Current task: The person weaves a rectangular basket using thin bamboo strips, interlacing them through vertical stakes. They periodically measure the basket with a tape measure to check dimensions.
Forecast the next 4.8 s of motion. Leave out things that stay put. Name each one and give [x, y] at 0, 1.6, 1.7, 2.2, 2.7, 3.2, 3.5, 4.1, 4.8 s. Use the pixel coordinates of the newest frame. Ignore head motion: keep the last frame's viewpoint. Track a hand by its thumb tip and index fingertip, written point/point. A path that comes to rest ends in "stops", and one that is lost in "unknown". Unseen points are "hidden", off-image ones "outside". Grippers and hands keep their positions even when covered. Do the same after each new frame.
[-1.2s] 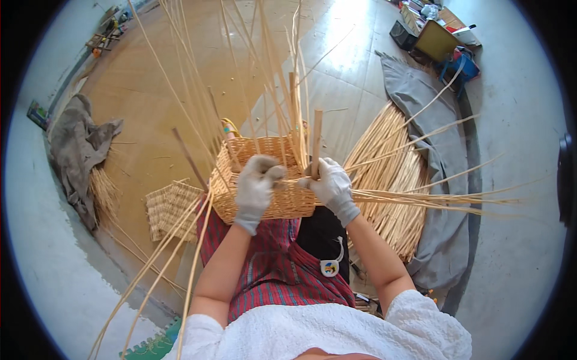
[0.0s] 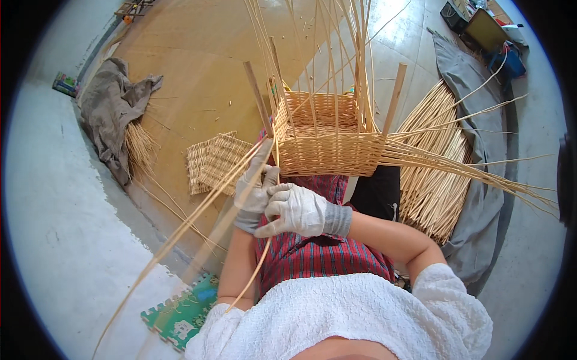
left hand: [276, 167]/[273, 156] [342, 129]/[337, 126] [345, 128]/[339, 127] [285, 142]/[285, 138] [271, 147]/[266, 127] [286, 138]/[278, 127] [285, 131]/[272, 127] [326, 129]/[323, 133] [330, 147]/[327, 121]
right hand: [282, 225]/[261, 230] [370, 102]/[374, 77] [377, 102]/[384, 77] [357, 146]/[368, 112] [267, 249]/[270, 234] [338, 119]/[333, 120] [317, 94]/[313, 82] [357, 115]/[362, 100] [349, 107]/[358, 78]

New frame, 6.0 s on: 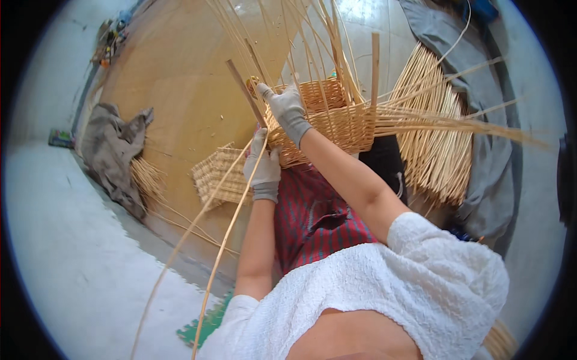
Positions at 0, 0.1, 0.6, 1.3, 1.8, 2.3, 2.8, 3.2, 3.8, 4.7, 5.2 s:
woven rectangular basket: [320, 121] [315, 123] [320, 123] [312, 124] [308, 123] [309, 125] [312, 125] [312, 125] [306, 124] [311, 126] [311, 123]
left hand: [279, 151]/[263, 135] [274, 150]/[259, 135] [278, 149]/[260, 138] [295, 118]/[290, 119] [336, 138]/[334, 105] [329, 128]/[336, 105] [330, 129]/[339, 111] [242, 165]/[255, 155] [260, 132]/[261, 124] [280, 129]/[267, 124] [308, 120]/[303, 119]
right hand: [264, 88]/[282, 75] [254, 88]/[265, 77] [283, 109]/[276, 100] [318, 84]/[315, 60] [342, 84]/[328, 62] [351, 114]/[350, 93] [362, 125]/[364, 98] [290, 180]/[281, 167] [326, 116]/[322, 121] [292, 85]/[295, 49] [347, 111]/[347, 101]

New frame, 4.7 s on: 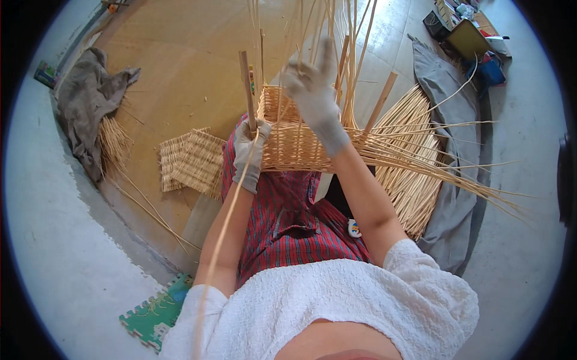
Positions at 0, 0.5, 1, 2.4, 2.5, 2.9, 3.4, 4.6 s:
left hand: [270, 126]/[259, 118] [302, 127]/[298, 124] [318, 132]/[323, 111] [353, 155]/[360, 119] [352, 155]/[360, 119] [353, 155]/[360, 119] [353, 154]/[360, 115] [270, 151]/[265, 143]
right hand: [301, 88]/[319, 55] [343, 130]/[345, 121] [372, 138]/[379, 130] [393, 111]/[413, 103] [389, 117]/[402, 110] [380, 116]/[396, 106] [413, 132]/[415, 119] [368, 117]/[383, 109]

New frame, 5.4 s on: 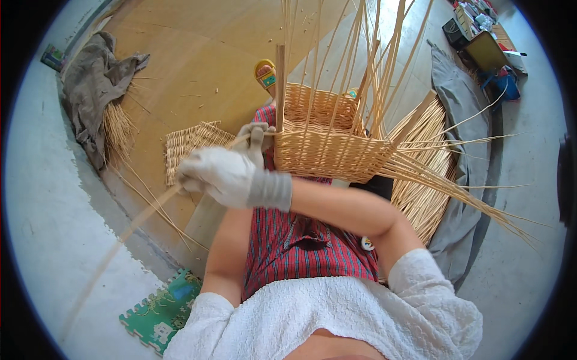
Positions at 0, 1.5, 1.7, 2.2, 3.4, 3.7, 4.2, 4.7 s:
woven rectangular basket: [326, 137] [335, 140] [333, 135] [343, 135] [505, 300] [494, 257] [481, 198] [355, 94]
left hand: [264, 128]/[266, 127] [308, 124]/[298, 120] [312, 127]/[307, 131] [354, 124]/[346, 120] [344, 244]/[334, 222] [427, 267]/[403, 245] [373, 167]/[372, 150] [279, 55]/[272, 54]
right hand: [194, 181]/[186, 177] [342, 102]/[350, 82] [371, 124]/[384, 106] [386, 91]/[390, 67] [489, 111]/[465, 114] [481, 81]/[464, 87] [457, 117]/[455, 121] [373, 63]/[386, 57]

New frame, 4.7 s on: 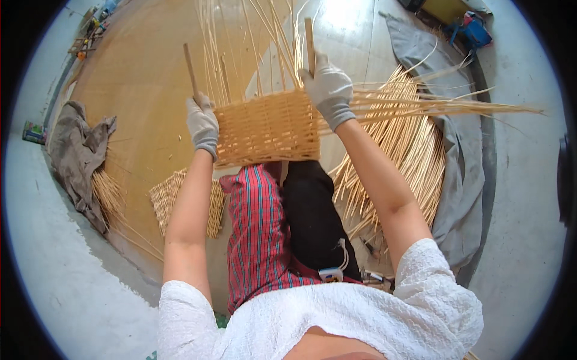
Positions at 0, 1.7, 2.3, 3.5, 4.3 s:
woven rectangular basket: [267, 128] [267, 188] [267, 188] [283, 150] [286, 150]
blue and white tape measure: [331, 275] [335, 219] [290, 188] [374, 52] [345, 221]
left hand: [207, 97]/[203, 97] [287, 210]/[285, 193] [292, 186]/[296, 172] [195, 44]/[205, 42] [343, 138]/[350, 98]
right hand: [301, 70]/[315, 57] [331, 222]/[326, 199] [287, 210]/[270, 168] [360, 46]/[359, 44] [366, 203]/[352, 203]

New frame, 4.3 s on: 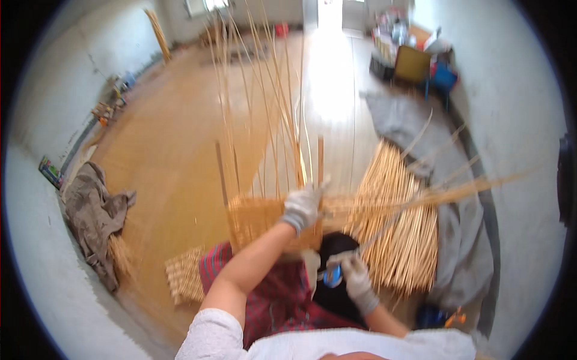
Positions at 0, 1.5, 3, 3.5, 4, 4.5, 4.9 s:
woven rectangular basket: [273, 221] [154, 344] [310, 221] [298, 225] [289, 227] [306, 226] [294, 233]
blue and white tape measure: [332, 274] [441, 206] [405, 207] [358, 200] [349, 195] [355, 186] [336, 193]
left hand: [323, 212]/[323, 178] [179, 278]/[147, 240] [268, 154]/[273, 147] [238, 174]/[250, 172] [226, 178]/[242, 179] [226, 183]/[243, 187] [236, 189]/[245, 190]
right hand: [347, 257]/[336, 260] [447, 184]/[435, 188] [410, 185]/[394, 190] [361, 178]/[350, 187] [356, 179]/[339, 182] [349, 176]/[332, 183] [351, 181]/[336, 186]

